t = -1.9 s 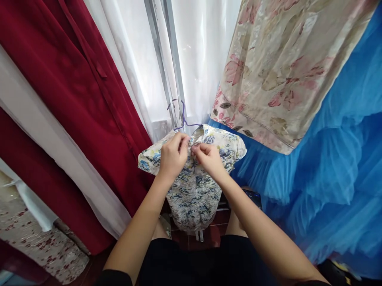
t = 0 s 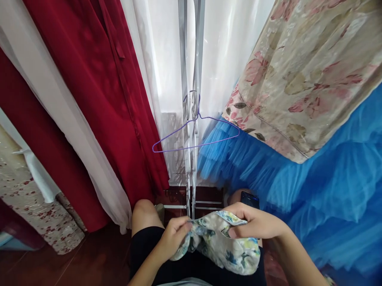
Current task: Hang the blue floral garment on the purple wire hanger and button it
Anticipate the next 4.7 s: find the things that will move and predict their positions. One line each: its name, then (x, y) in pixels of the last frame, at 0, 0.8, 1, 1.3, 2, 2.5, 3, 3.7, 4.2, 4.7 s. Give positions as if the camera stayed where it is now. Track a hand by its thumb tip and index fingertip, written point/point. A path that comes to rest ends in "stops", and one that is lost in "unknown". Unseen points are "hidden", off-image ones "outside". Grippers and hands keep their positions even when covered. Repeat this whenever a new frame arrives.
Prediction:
blue floral garment: (220, 242) (195, 198) (191, 188) (186, 178) (196, 182) (199, 176) (198, 179) (201, 181) (204, 182) (193, 183)
left hand: (191, 220)/(185, 233) (151, 188)/(147, 183) (149, 166)/(144, 161) (160, 147)/(157, 146) (171, 138)/(171, 138) (172, 138)/(170, 141) (185, 120)/(183, 131) (181, 122)/(174, 131) (185, 122)/(176, 133) (154, 136)/(152, 141)
right hand: (228, 239)/(230, 237) (229, 171)/(225, 168) (216, 155)/(211, 148) (210, 150)/(209, 154) (229, 147)/(235, 130) (240, 138)/(242, 134) (234, 148)/(236, 145) (243, 155)/(244, 159) (235, 122)/(232, 124) (253, 137)/(232, 147)

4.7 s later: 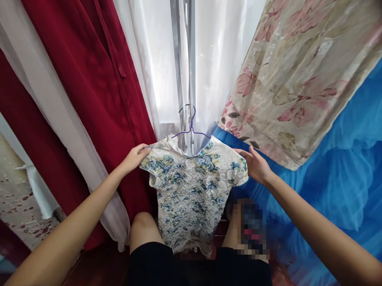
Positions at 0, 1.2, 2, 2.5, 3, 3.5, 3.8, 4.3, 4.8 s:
blue floral garment: (191, 192) hidden hidden (181, 190) (185, 192) (187, 186) (186, 188) (187, 188) (183, 184)
purple wire hanger: (192, 137) hidden hidden (182, 133) stops
right hand: (246, 145)/(228, 155) (281, 250)/(261, 222) (236, 229)/(228, 238) (197, 196)/(199, 203) (208, 204)/(212, 214) (200, 197)/(202, 206) (188, 160)/(193, 167) (194, 146)/(194, 147) (183, 157)/(189, 161)

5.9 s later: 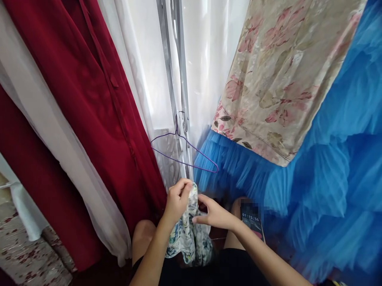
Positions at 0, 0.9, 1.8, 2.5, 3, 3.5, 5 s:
blue floral garment: (190, 229) (200, 191) (186, 192) (192, 179) (143, 228) (195, 193) (190, 200)
purple wire hanger: (181, 148) (181, 148) (181, 148) (166, 131) (138, 178) (199, 128) (192, 140)
left hand: (190, 184)/(192, 188) (173, 188)/(169, 197) (141, 148)/(144, 145) (153, 140)/(152, 146) (176, 144)/(190, 154) (144, 169)/(167, 165) (180, 226)/(172, 211)
right hand: (195, 219)/(194, 207) (198, 138)/(204, 145) (200, 144)/(199, 145) (209, 127)/(210, 133) (194, 167)/(187, 168) (242, 144)/(231, 145) (220, 188)/(219, 191)

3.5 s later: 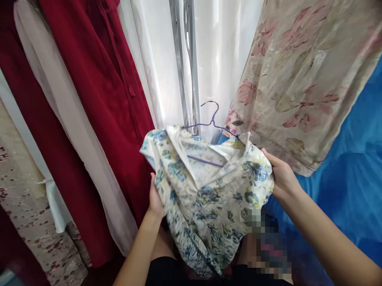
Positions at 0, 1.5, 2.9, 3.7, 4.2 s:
blue floral garment: (206, 199) (201, 206) (203, 195) (205, 195) (214, 195)
purple wire hanger: (211, 133) (204, 146) stops
left hand: (156, 172)/(178, 169) (190, 232)/(182, 215) (213, 228)/(216, 230) (201, 148)/(202, 150) (163, 174)/(163, 179)
right hand: (257, 150)/(245, 151) (233, 195)/(231, 199) (212, 162)/(213, 168) (208, 160)/(212, 167) (205, 176)/(209, 182)

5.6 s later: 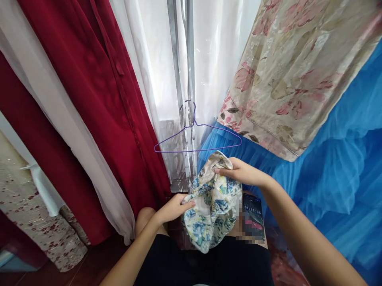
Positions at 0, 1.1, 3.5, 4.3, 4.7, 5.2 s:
blue floral garment: (212, 203) (190, 184) hidden (183, 182) (186, 183) (187, 180)
purple wire hanger: (197, 135) (198, 134) hidden (191, 128) (183, 133) (183, 133)
left hand: (196, 204)/(196, 209) (173, 141)/(171, 135) unknown
right hand: (216, 174)/(218, 177) (216, 149)/(214, 140) (289, 205)/(268, 206) (216, 192)/(212, 198) (200, 188)/(203, 196) (201, 192)/(203, 202)

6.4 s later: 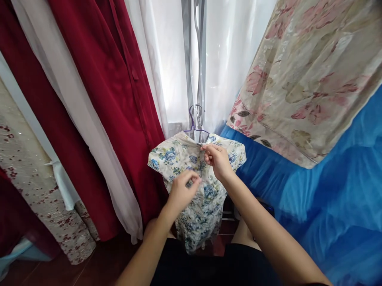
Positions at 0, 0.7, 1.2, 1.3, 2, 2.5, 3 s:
blue floral garment: (197, 187) (195, 173) (207, 182) (207, 186) (201, 223) (239, 217) (231, 206)
left hand: (200, 180)/(201, 181) (149, 129)/(153, 134) (162, 168)/(161, 170) (158, 172)/(158, 173) (203, 181)/(204, 178) (222, 223)/(217, 191) unknown
right hand: (204, 145)/(202, 150) (201, 158)/(206, 164) (210, 174)/(209, 179) (211, 176)/(211, 181) (197, 197)/(198, 200) (229, 198)/(230, 198) (246, 167)/(247, 166)

